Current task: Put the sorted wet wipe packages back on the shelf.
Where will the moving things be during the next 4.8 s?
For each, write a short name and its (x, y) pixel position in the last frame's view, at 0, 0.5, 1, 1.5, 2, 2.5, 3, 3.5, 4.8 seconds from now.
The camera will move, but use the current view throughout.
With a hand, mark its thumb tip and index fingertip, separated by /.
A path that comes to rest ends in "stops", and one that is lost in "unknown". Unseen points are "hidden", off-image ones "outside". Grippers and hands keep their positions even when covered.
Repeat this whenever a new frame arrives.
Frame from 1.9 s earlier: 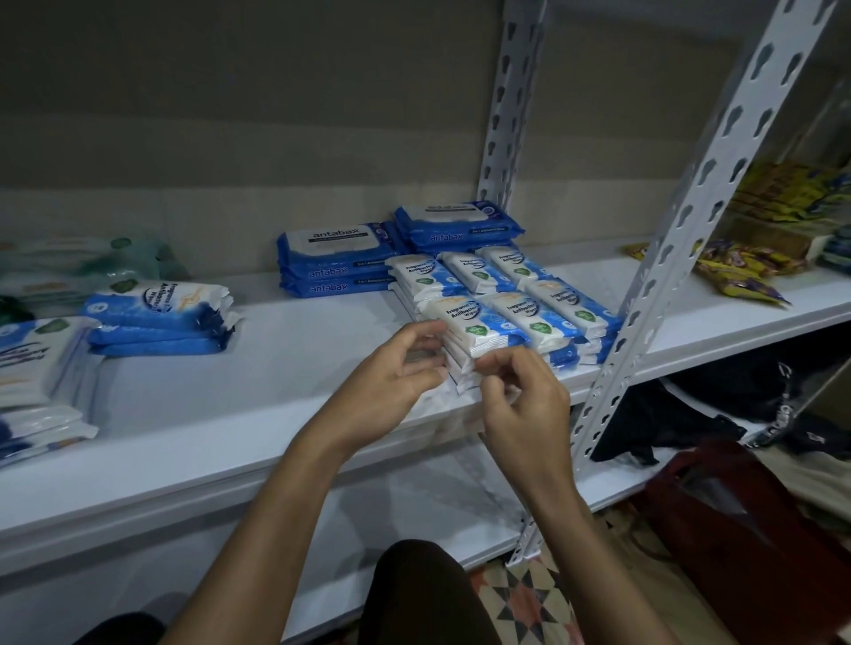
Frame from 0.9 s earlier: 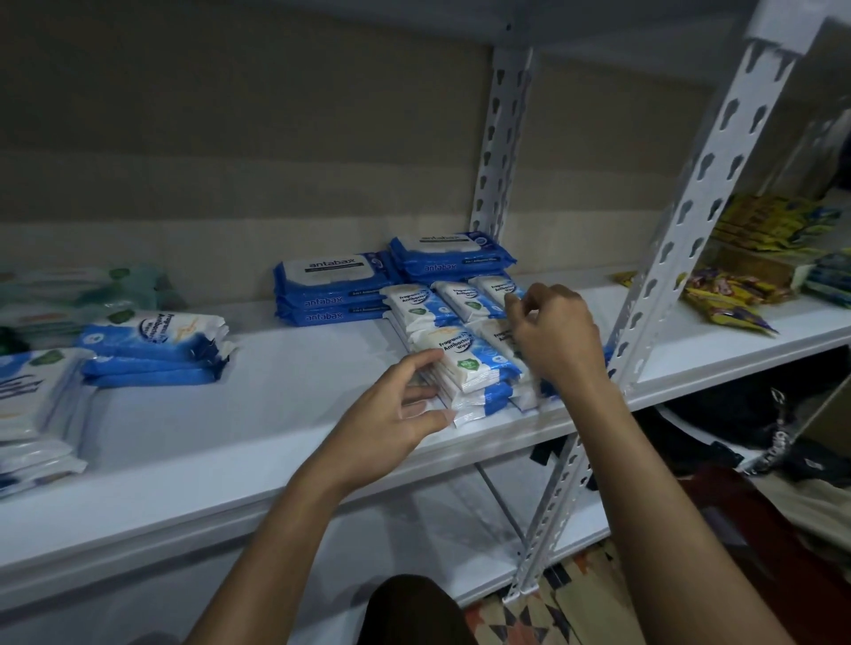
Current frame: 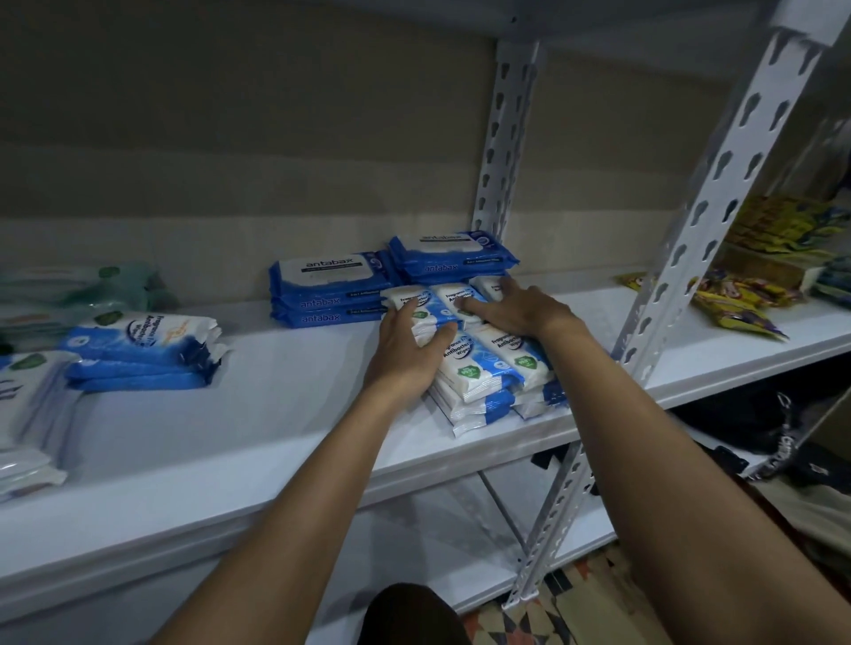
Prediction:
left hand: (453, 319)/(416, 292) (441, 307)/(393, 288) (495, 399)/(484, 351) (495, 401)/(491, 357) (491, 375)/(460, 319) (448, 344)/(416, 306) (425, 329)/(396, 310) (457, 350)/(434, 375) (426, 304)/(399, 291)
right hand: (456, 300)/(501, 277) (475, 265)/(499, 255) (518, 332)/(526, 317) (514, 315)/(526, 321) (497, 289)/(511, 276) (466, 304)/(483, 279) (482, 285)/(516, 272) (505, 314)/(552, 320) (458, 304)/(493, 280)

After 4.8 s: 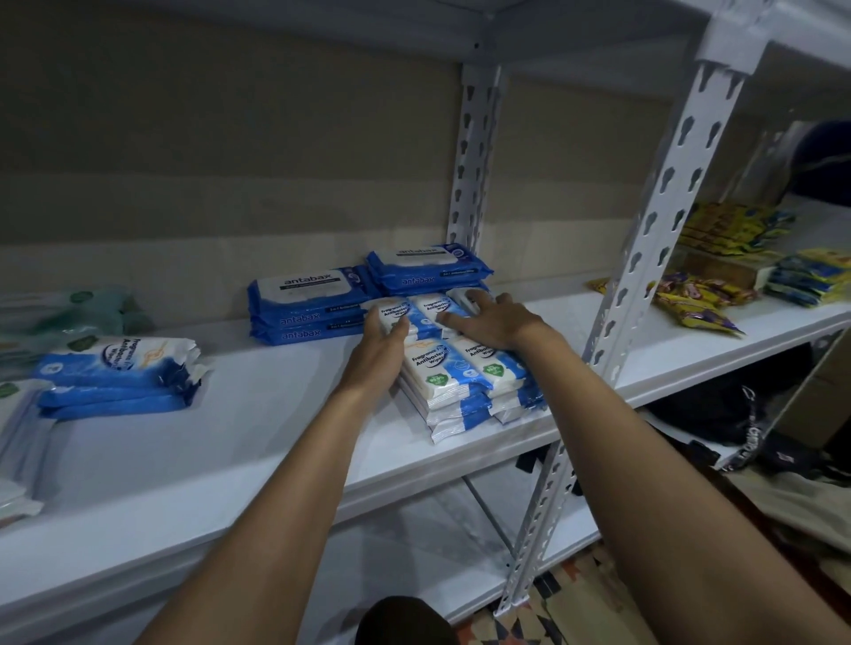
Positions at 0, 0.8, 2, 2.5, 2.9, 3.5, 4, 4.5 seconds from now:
stack of small white and blue wet wipe packs: (120, 376) (120, 376) (291, 359) (295, 366) (310, 349) (327, 342) stops
stack of small white and blue wet wipe packs: (17, 448) (17, 448) (171, 422) (158, 431) (151, 463) (170, 455) (317, 420) (342, 424)
left hand: (405, 316)/(378, 304) (183, 392)/(190, 378) (153, 486)/(156, 403) (134, 482)/(110, 405) (106, 527)/(114, 451) (120, 511)/(138, 420) (286, 435)/(264, 375) (325, 347)/(329, 363)
right hand: (436, 315)/(469, 290) (230, 371)/(265, 322) (262, 389)/(305, 336) (330, 397)/(287, 340) (310, 385)/(334, 311) (222, 482)/(230, 393) (322, 478)/(329, 407) (339, 494)/(347, 416)

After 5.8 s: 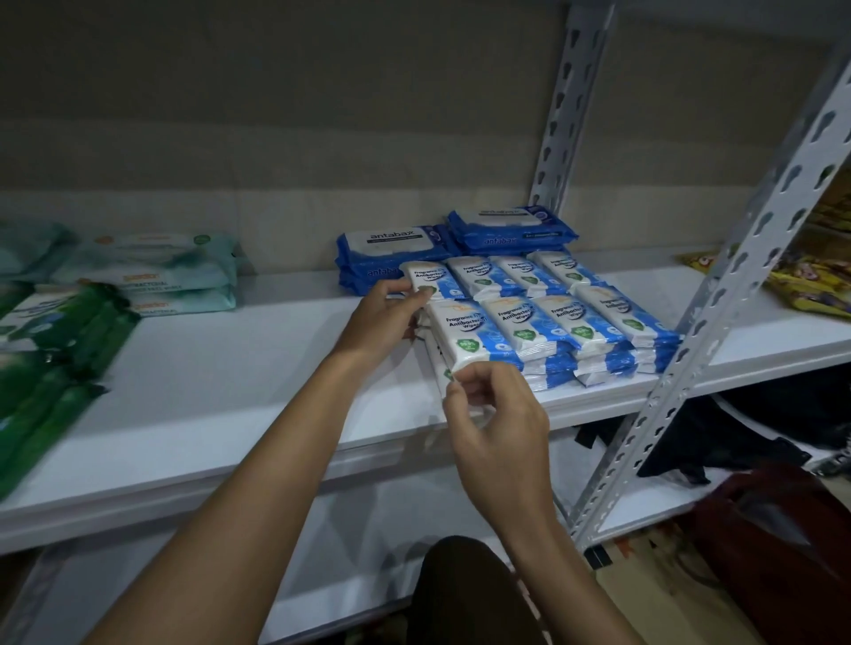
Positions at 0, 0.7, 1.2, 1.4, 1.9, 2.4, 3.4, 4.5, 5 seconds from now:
left hand: (429, 285)/(416, 285) (412, 272)/(407, 288) (431, 276)/(420, 295) (419, 266)/(414, 289) (418, 271)/(421, 291) (422, 280)/(431, 308) (429, 284)/(416, 288) (458, 329)/(456, 355) (504, 324)/(467, 312)
right hand: (452, 386)/(455, 378) (464, 383)/(466, 402) (469, 372)/(476, 390) (489, 360)/(491, 375) (477, 362)/(475, 332) (474, 380)/(464, 340) (556, 252)/(585, 253) (566, 284)/(609, 282) (576, 294)/(580, 276)

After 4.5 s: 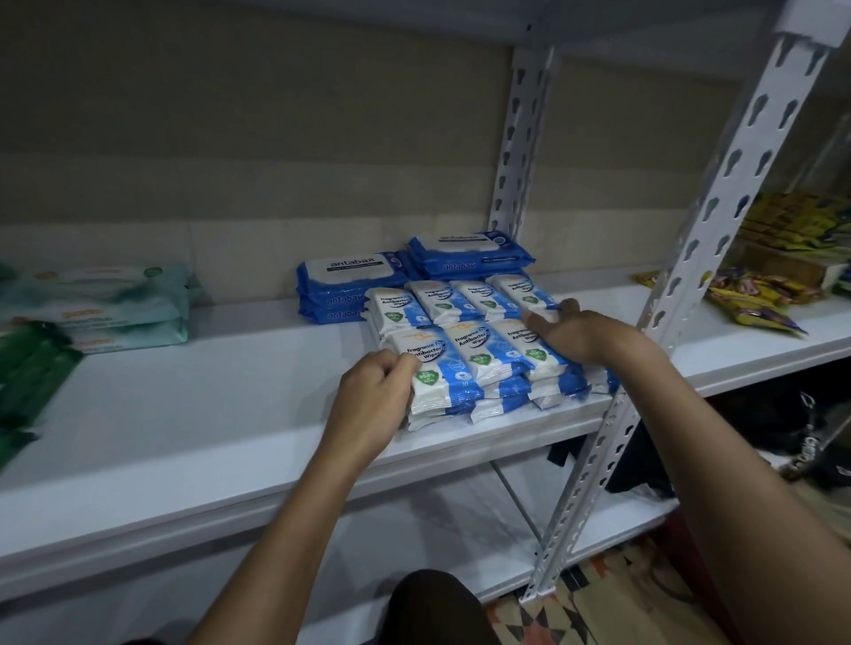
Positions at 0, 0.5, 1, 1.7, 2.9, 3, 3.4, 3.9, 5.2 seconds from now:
left hand: (413, 357)/(413, 384) (453, 353)/(420, 340) (466, 385)/(428, 333) (470, 419)/(427, 333) (469, 387)/(410, 318) (473, 383)/(396, 313) (402, 299)/(361, 304) (395, 314)/(383, 310) (391, 317)/(387, 315)
right hand: (521, 308)/(564, 304) (527, 319)/(532, 301) (500, 381)/(482, 340) (557, 384)/(520, 330) (534, 307)/(581, 309) (530, 301)/(579, 299) (503, 277)/(533, 306) (486, 285)/(524, 273) (467, 412)/(446, 334)

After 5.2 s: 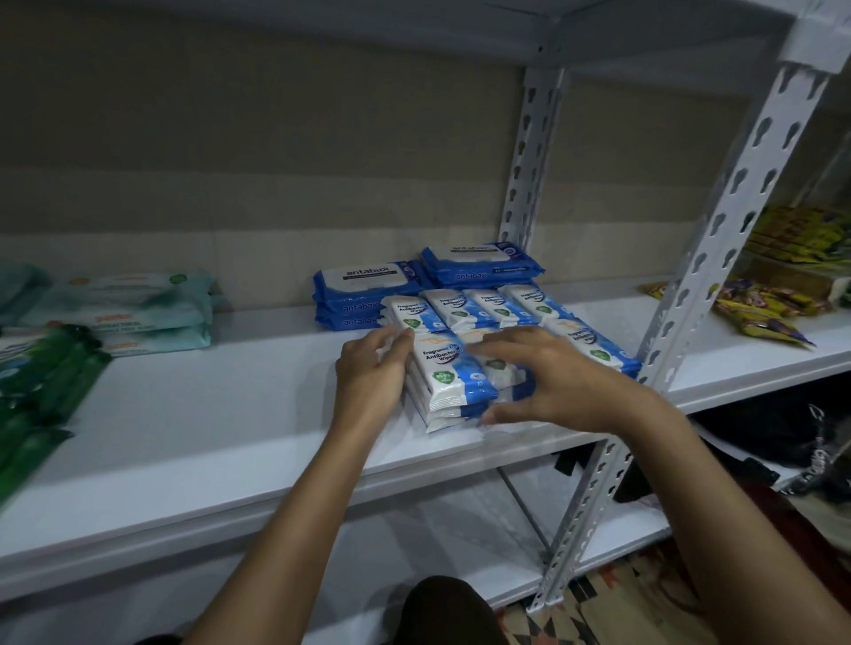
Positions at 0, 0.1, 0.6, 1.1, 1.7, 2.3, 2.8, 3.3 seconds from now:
left hand: (407, 324)/(403, 323) (430, 342)/(406, 324) (478, 415)/(447, 350) (473, 401)/(439, 341) (435, 353)/(393, 326) (380, 295)/(368, 307) (354, 304)/(324, 283) (362, 303)/(325, 285)
right hand: (482, 416)/(461, 341) (513, 418)/(490, 337) (536, 395)/(527, 329) (555, 376)/(541, 345) (524, 308)/(561, 302) (511, 262)/(540, 277) (488, 272)/(522, 262) (493, 268)/(533, 257)

